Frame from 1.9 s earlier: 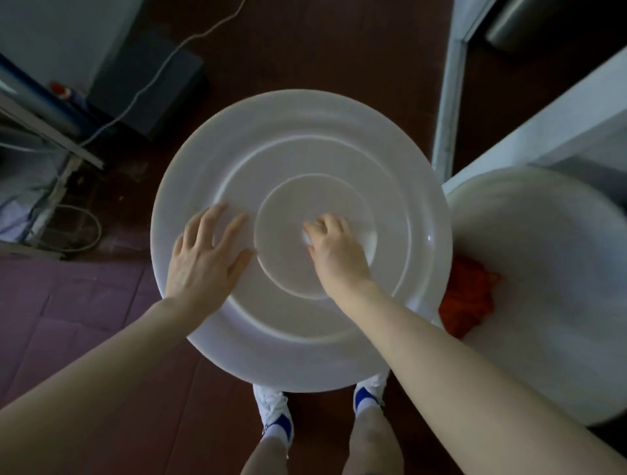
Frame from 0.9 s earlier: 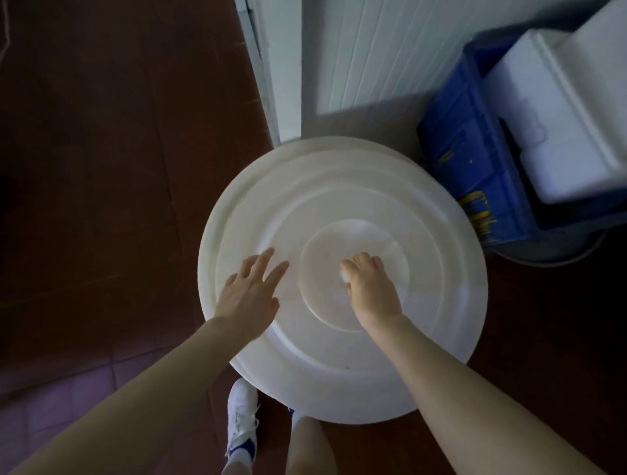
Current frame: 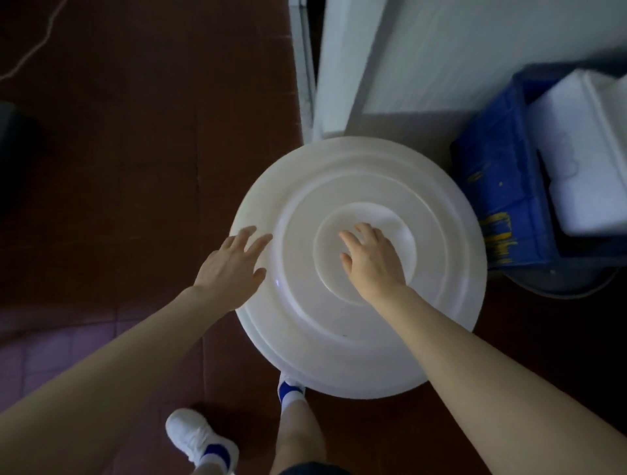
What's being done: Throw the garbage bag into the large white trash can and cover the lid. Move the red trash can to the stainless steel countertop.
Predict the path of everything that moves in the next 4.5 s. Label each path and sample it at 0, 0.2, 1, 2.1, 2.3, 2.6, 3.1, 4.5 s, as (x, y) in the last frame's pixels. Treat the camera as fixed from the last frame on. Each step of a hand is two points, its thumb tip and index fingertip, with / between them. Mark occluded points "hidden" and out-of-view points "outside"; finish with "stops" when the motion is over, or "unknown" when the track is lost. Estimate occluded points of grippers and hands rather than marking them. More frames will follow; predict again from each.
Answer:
left hand: (263, 267)/(268, 230) (170, 295)/(169, 253) unknown
right hand: (345, 253)/(345, 233) (274, 254)/(274, 222) unknown

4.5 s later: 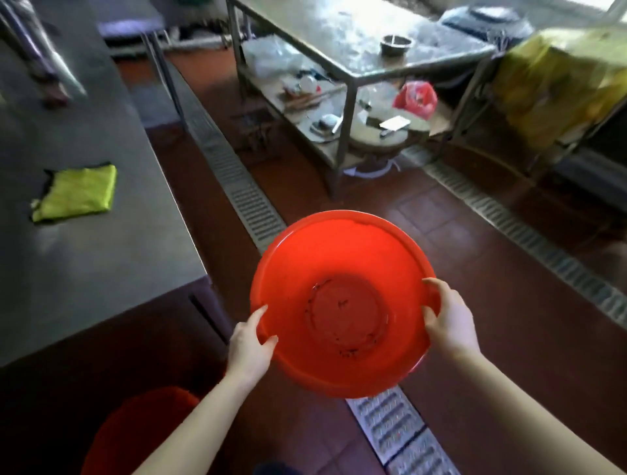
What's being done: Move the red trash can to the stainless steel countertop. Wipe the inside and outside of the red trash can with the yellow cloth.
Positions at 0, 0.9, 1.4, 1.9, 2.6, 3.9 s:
red plastic bucket (trash can): (344, 304) (140, 36) outside outside outside outside
yellow cloth with black trim: (76, 192) (76, 192) (76, 192) (76, 192) (76, 192) outside
left hand: (276, 335)/(265, 304) (82, 67)/(49, 40) outside outside outside outside
right hand: (427, 311)/(425, 281) (202, 13)/outside outside outside outside outside

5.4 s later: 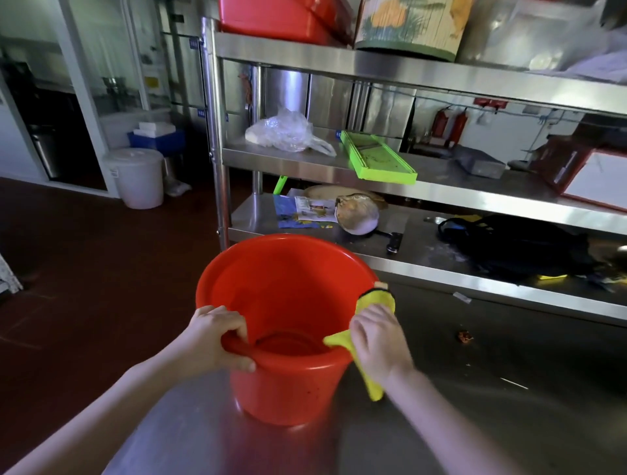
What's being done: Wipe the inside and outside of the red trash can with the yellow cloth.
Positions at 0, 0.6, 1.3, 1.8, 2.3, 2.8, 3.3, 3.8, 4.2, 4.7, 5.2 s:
red plastic bucket (trash can): (287, 323) (281, 336) (304, 336) (304, 339) (311, 329) (304, 330) (321, 340) (322, 338) (313, 337) (305, 340) (299, 342)
yellow cloth with black trim: (370, 338) (372, 347) (392, 345) (383, 366) (370, 382) (379, 347) (413, 362) (381, 391) (379, 378) (397, 350) (381, 368)
left hand: (259, 374)/(245, 348) (254, 388)/(233, 362) (296, 384)/(270, 368) (295, 383)/(270, 370) (295, 360)/(292, 374) (282, 339)/(266, 357) (303, 388)/(276, 365) (305, 387)/(271, 366) (302, 389)/(295, 372) (302, 398)/(271, 377) (274, 405)/(245, 371)
right hand: (356, 317)/(356, 336) (353, 326)/(359, 345) (384, 322)/(384, 337) (361, 343)/(365, 361) (326, 349)/(325, 373) (373, 327)/(372, 346) (402, 340)/(402, 357) (342, 358)/(347, 381) (361, 353)/(362, 375) (388, 325)/(391, 342) (359, 344)/(374, 366)

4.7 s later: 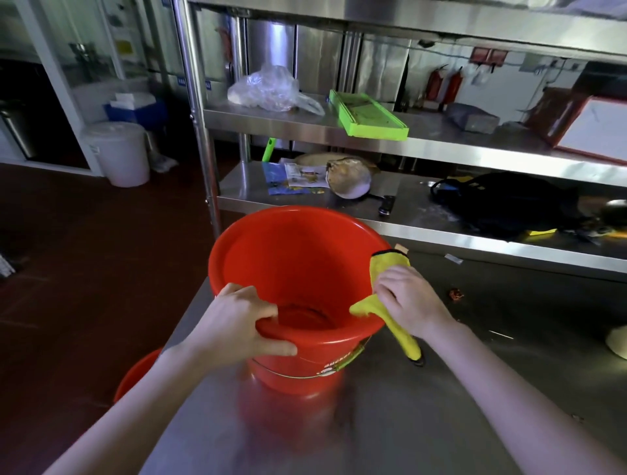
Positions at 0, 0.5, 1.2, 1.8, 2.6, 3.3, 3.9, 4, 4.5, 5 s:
red plastic bucket (trash can): (299, 297) (293, 298) (295, 293) (288, 292) (297, 299) (295, 300) (268, 310) (262, 310) (254, 320) (261, 303)
yellow cloth with black trim: (389, 304) (374, 319) (371, 322) (352, 327) (381, 315) (374, 323) (348, 353) (344, 360) (287, 396) (279, 386)
left hand: (297, 348)/(267, 332) (270, 357)/(241, 327) (290, 352)/(259, 329) (280, 354)/(245, 334) (310, 355)/(285, 339) (302, 364)/(288, 344) (187, 333)/(197, 289) (176, 351)/(191, 302) (166, 391)/(162, 343) (184, 363)/(180, 329)
right hand: (380, 280)/(383, 297) (352, 298)/(367, 318) (338, 294)/(355, 317) (313, 312)/(328, 330) (358, 290)/(374, 312) (350, 304)/(361, 323) (282, 347)/(301, 368) (275, 365)/(299, 383) (269, 410)/(273, 398) (249, 399)/(260, 365)

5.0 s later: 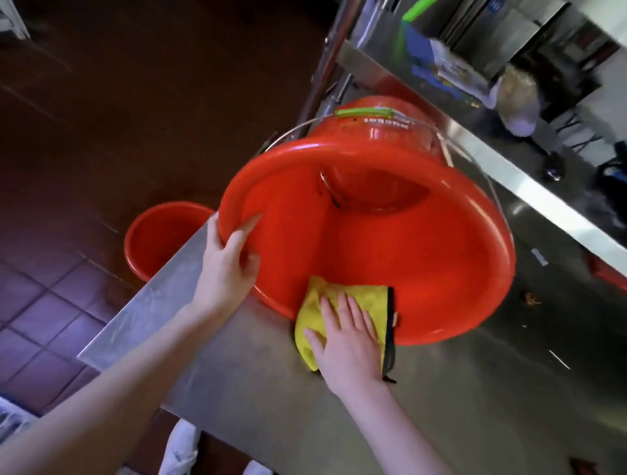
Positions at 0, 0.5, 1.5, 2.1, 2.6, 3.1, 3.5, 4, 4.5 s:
red plastic bucket (trash can): (367, 225) (364, 192) (353, 170) (345, 178) (329, 197) (338, 191) (357, 194) (376, 199) (363, 199)
yellow cloth with black trim: (345, 326) (352, 301) (301, 252) (304, 239) (325, 202) (314, 219) (333, 212) (337, 251) (343, 212)
left hand: (245, 253)/(256, 211) (266, 237)/(249, 200) (257, 231)/(247, 207) (256, 231)/(246, 207) (254, 232)/(245, 208) (256, 233)/(244, 208) (243, 212)/(242, 174) (284, 246)/(276, 218) (282, 243)/(272, 215)
right hand: (308, 325)/(326, 291) (312, 289)/(339, 261) (278, 240)/(288, 210) (286, 224)/(297, 201) (310, 192)/(318, 175) (300, 205)/(308, 186) (316, 198)/(327, 183) (321, 231)/(332, 209) (328, 199)/(338, 185)

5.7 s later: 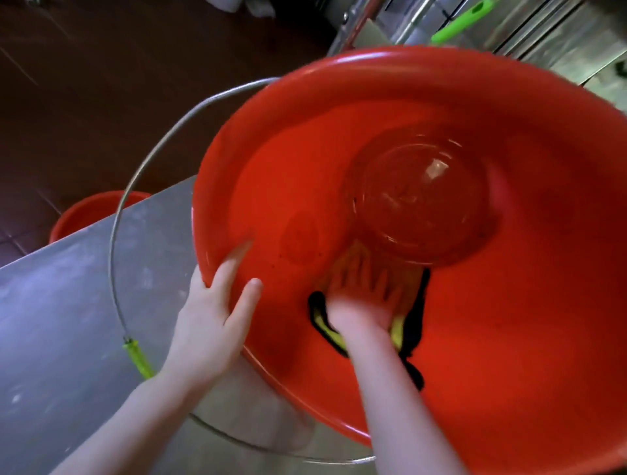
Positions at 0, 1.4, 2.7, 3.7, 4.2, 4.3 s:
red plastic bucket (trash can): (416, 250) (397, 225) (386, 218) (374, 214) (357, 178) (354, 172)
yellow cloth with black trim: (370, 304) (348, 262) (328, 249) (314, 292) (313, 258) (261, 267)
left hand: (260, 281)/(253, 236) (223, 218)/(227, 156) (271, 328)/(251, 258) (207, 267)/(212, 217) (190, 242)/(201, 217) (185, 240)/(202, 216)
right hand: (342, 273)/(365, 253) (321, 237)/(342, 223) (308, 229)/(324, 210) (250, 284)/(268, 243) (277, 234)/(295, 207) (214, 262)/(228, 215)

